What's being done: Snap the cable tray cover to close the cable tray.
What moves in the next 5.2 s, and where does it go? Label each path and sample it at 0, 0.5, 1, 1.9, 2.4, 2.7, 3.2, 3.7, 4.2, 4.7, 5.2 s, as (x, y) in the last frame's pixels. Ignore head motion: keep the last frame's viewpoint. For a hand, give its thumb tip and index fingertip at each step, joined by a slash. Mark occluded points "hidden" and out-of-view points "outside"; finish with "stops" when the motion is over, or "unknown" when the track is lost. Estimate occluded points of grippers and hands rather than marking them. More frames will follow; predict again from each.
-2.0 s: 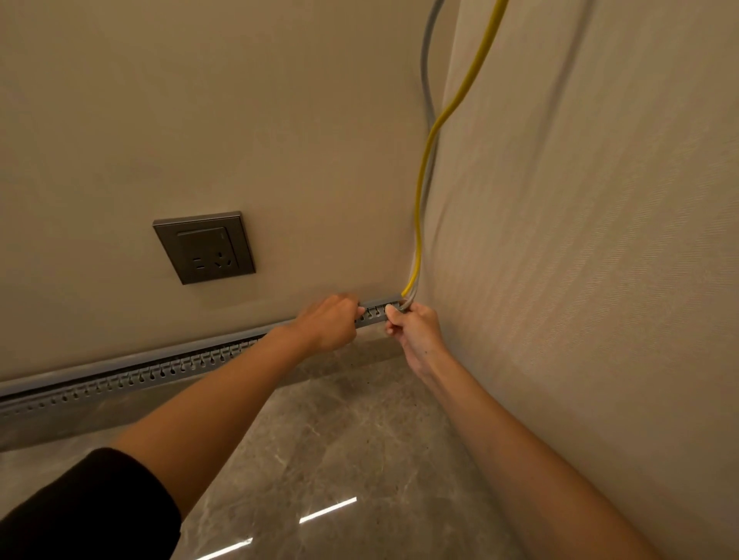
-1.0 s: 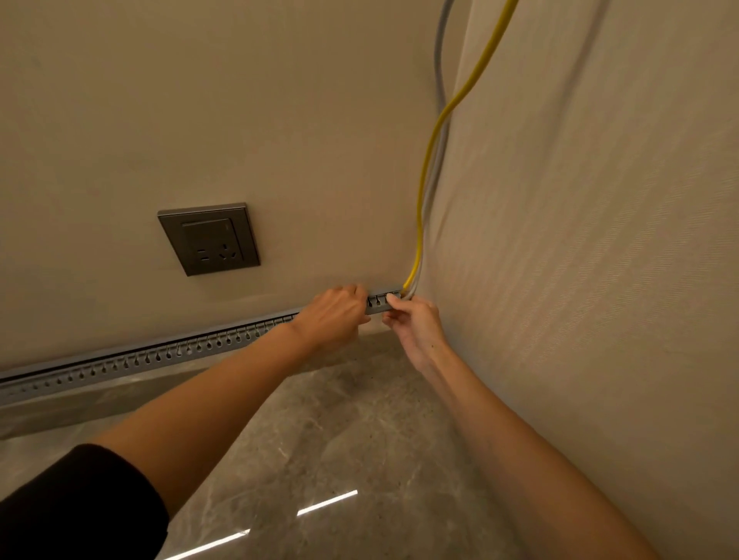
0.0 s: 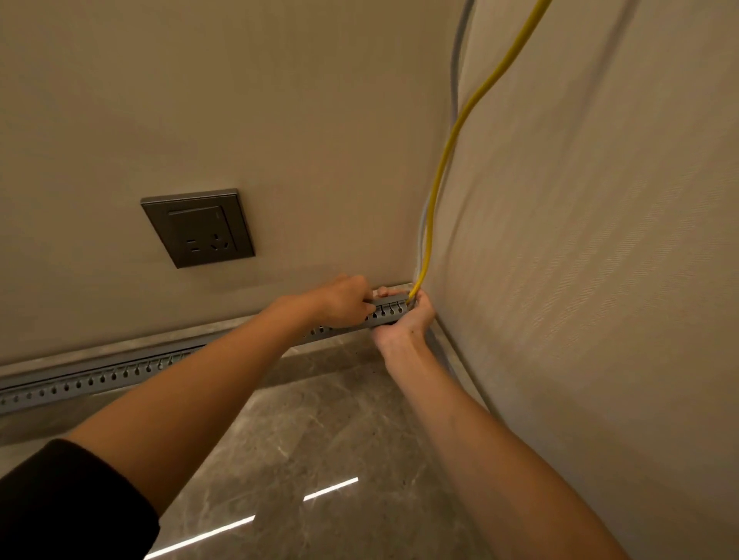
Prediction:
long grey cable tray cover: (162, 349) (172, 348) (167, 346) (182, 354) (172, 355) (170, 356) (168, 357) (179, 358) (174, 361) (182, 353) (199, 350)
grey slotted cable tray: (156, 367) (172, 365) (167, 359) (182, 368) (149, 377) (136, 381) (150, 380) (179, 379) (150, 384) (181, 370) (198, 365)
left hand: (368, 302)/(365, 311) (357, 315)/(374, 271) (350, 318)/(355, 296) (369, 322)/(352, 322) (366, 306)/(358, 318) (361, 311)/(350, 325) (361, 319)/(349, 320) (357, 322)/(345, 312) (352, 325)/(335, 331) (354, 313)/(339, 308) (362, 312)/(357, 299)
right hand: (411, 289)/(399, 294) (407, 287)/(398, 296) (403, 287)/(402, 293) (387, 320)/(375, 310) (383, 317)/(376, 305) (382, 316)/(377, 306) (380, 317)/(375, 303) (390, 322)/(377, 307) (378, 314)/(378, 312) (380, 301)/(378, 296) (399, 289)/(407, 299)

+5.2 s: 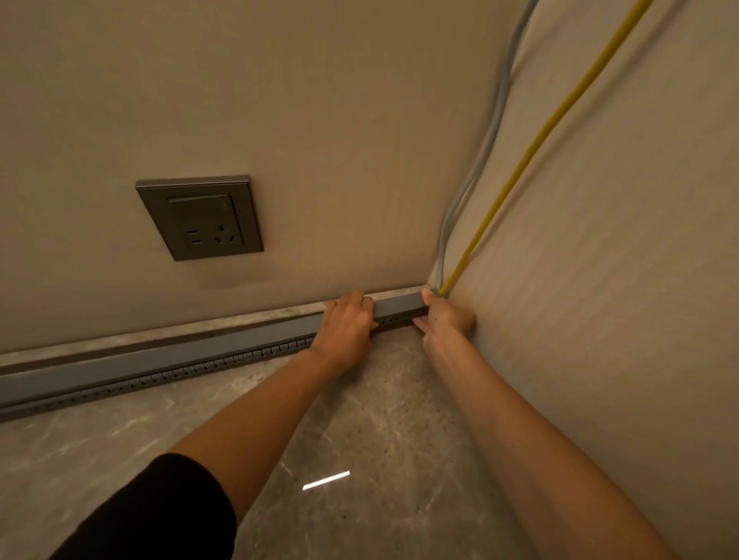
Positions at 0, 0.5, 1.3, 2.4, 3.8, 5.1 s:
long grey cable tray cover: (196, 350) (197, 350) (193, 346) (158, 354) (87, 366) outside
grey slotted cable tray: (196, 369) (200, 370) (197, 365) (164, 367) (71, 379) (71, 379)
left hand: (375, 316)/(369, 300) (370, 322)/(362, 306) (350, 326)/(345, 314) (316, 337)/(306, 327) (221, 352)/(211, 327) (107, 376)/(105, 349)
right hand: (415, 293)/(422, 302) (425, 292)/(425, 299) (425, 286)/(435, 300) (411, 301)/(402, 282) (306, 322)/(293, 311) (169, 353)/(171, 348)

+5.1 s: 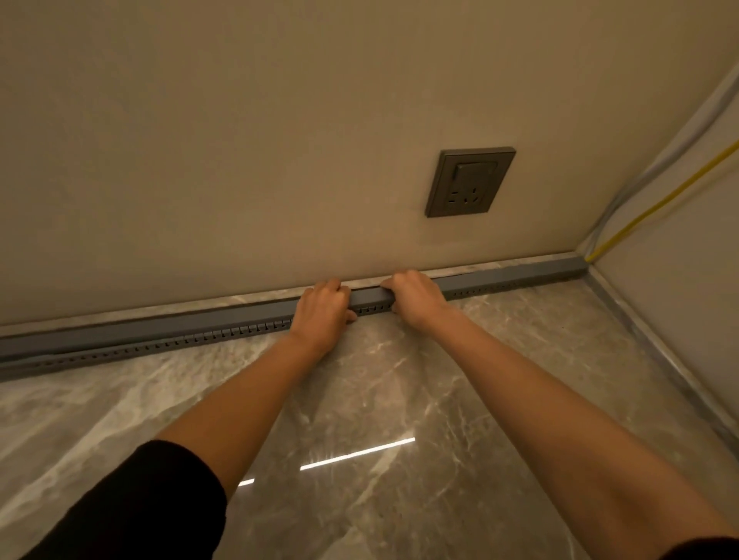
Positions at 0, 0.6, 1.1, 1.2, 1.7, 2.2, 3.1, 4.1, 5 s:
long grey cable tray cover: (254, 313) (226, 318) (248, 313) (242, 313) (203, 319) (245, 313) (188, 321) (114, 332) (64, 337)
left hand: (354, 310)/(342, 291) (305, 317)/(292, 302) (203, 334)/(190, 321) (202, 332)/(191, 319) (155, 342)/(141, 331) (115, 340)/(102, 330) (7, 353)/(13, 331) outside outside
right hand: (400, 295)/(391, 293) (345, 297)/(336, 296) (333, 303)/(328, 296) (313, 306)/(309, 298) (242, 321)/(237, 312) (157, 327)/(158, 317) (74, 343)/(83, 332) outside outside

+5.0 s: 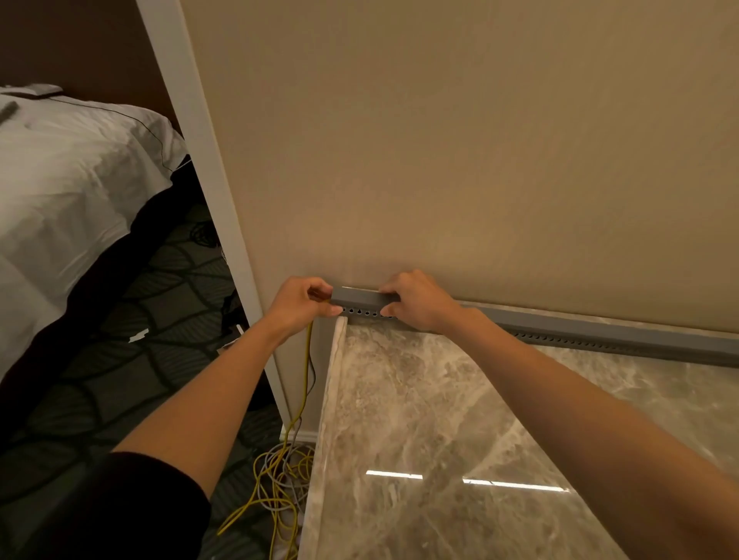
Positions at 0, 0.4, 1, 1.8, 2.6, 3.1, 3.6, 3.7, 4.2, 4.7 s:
long grey cable tray cover: (554, 326) (555, 325) (555, 325) (565, 331) (568, 330) (579, 330) (574, 330) (574, 329) (566, 329) (560, 328)
left hand: (339, 312)/(339, 298) (333, 310)/(336, 297) (347, 295)/(344, 298) (358, 286)/(339, 287) (352, 284)/(354, 297) (379, 293)/(369, 299) (358, 324)/(371, 290) (332, 334)/(349, 301) (343, 312)/(346, 302) (349, 318)/(356, 301)
right hand: (381, 308)/(383, 301) (388, 306)/(387, 300) (382, 311)/(386, 296) (380, 315)/(379, 296) (377, 309)/(386, 304) (408, 316)/(407, 304) (408, 311)/(405, 287) (408, 312)/(406, 282) (424, 315)/(421, 307) (423, 321)/(417, 309)

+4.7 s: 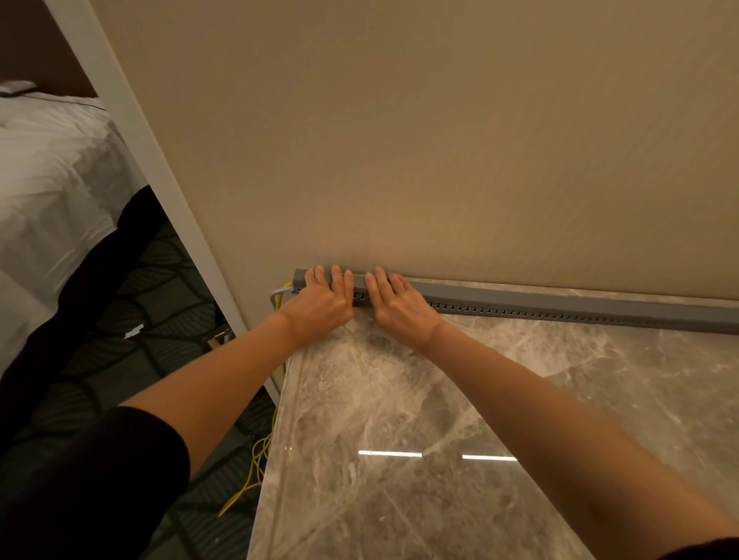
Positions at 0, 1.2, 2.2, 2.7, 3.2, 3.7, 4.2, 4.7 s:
long grey cable tray cover: (525, 301) (561, 300) (553, 301) (549, 303) (543, 300) stops
grey slotted cable tray: (525, 314) (562, 316) (554, 314) (549, 316) (543, 314) stops
left hand: (314, 302)/(322, 285) (391, 294)/(382, 277) (396, 299)/(387, 284) (384, 303)/(380, 280) (383, 292)/(376, 275) (387, 288)/(378, 273) (382, 288)/(378, 274) (385, 298)/(380, 276)
right hand: (390, 301)/(386, 290) (445, 304)/(444, 278) (428, 300)/(440, 285) (427, 299)/(434, 282) (434, 303)/(437, 290) (440, 291)/(442, 280) (439, 293)/(444, 282) (414, 290)/(421, 284)

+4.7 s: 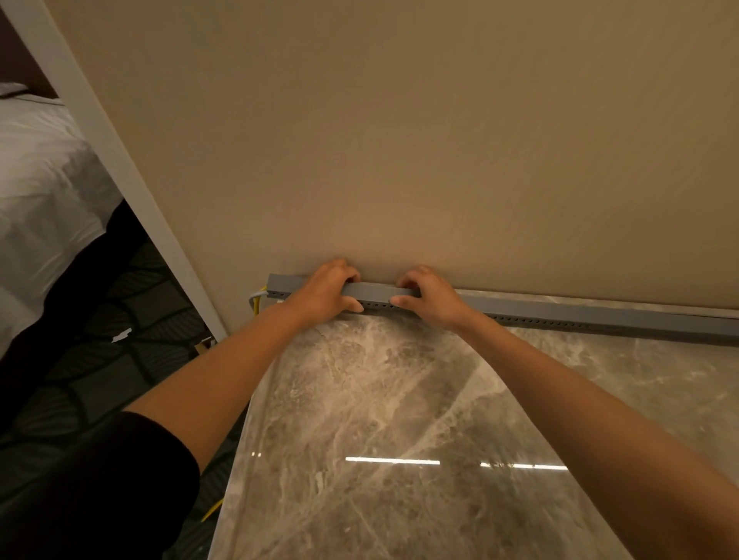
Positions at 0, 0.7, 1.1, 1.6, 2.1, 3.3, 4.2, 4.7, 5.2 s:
long grey cable tray cover: (514, 307) (502, 305) (490, 305) (487, 305) (488, 303) (482, 306) (480, 305) (478, 303) (484, 305)
grey slotted cable tray: (514, 321) (502, 319) (489, 319) (486, 320) stops
left hand: (361, 304)/(357, 282) (306, 293)/(307, 274) (300, 289)/(298, 273) (283, 309)/(283, 292) (265, 315)/(285, 289) (296, 300)/(294, 280) (300, 303)/(296, 281) (297, 301)/(293, 281) (301, 298)/(300, 288)
right hand: (391, 296)/(398, 291) (370, 298)/(370, 285) (332, 293)/(329, 279) (337, 287)/(327, 271) (328, 293)/(330, 275) (323, 299)/(331, 294) (328, 297)/(333, 282) (329, 293)/(336, 282) (328, 291)/(334, 279)

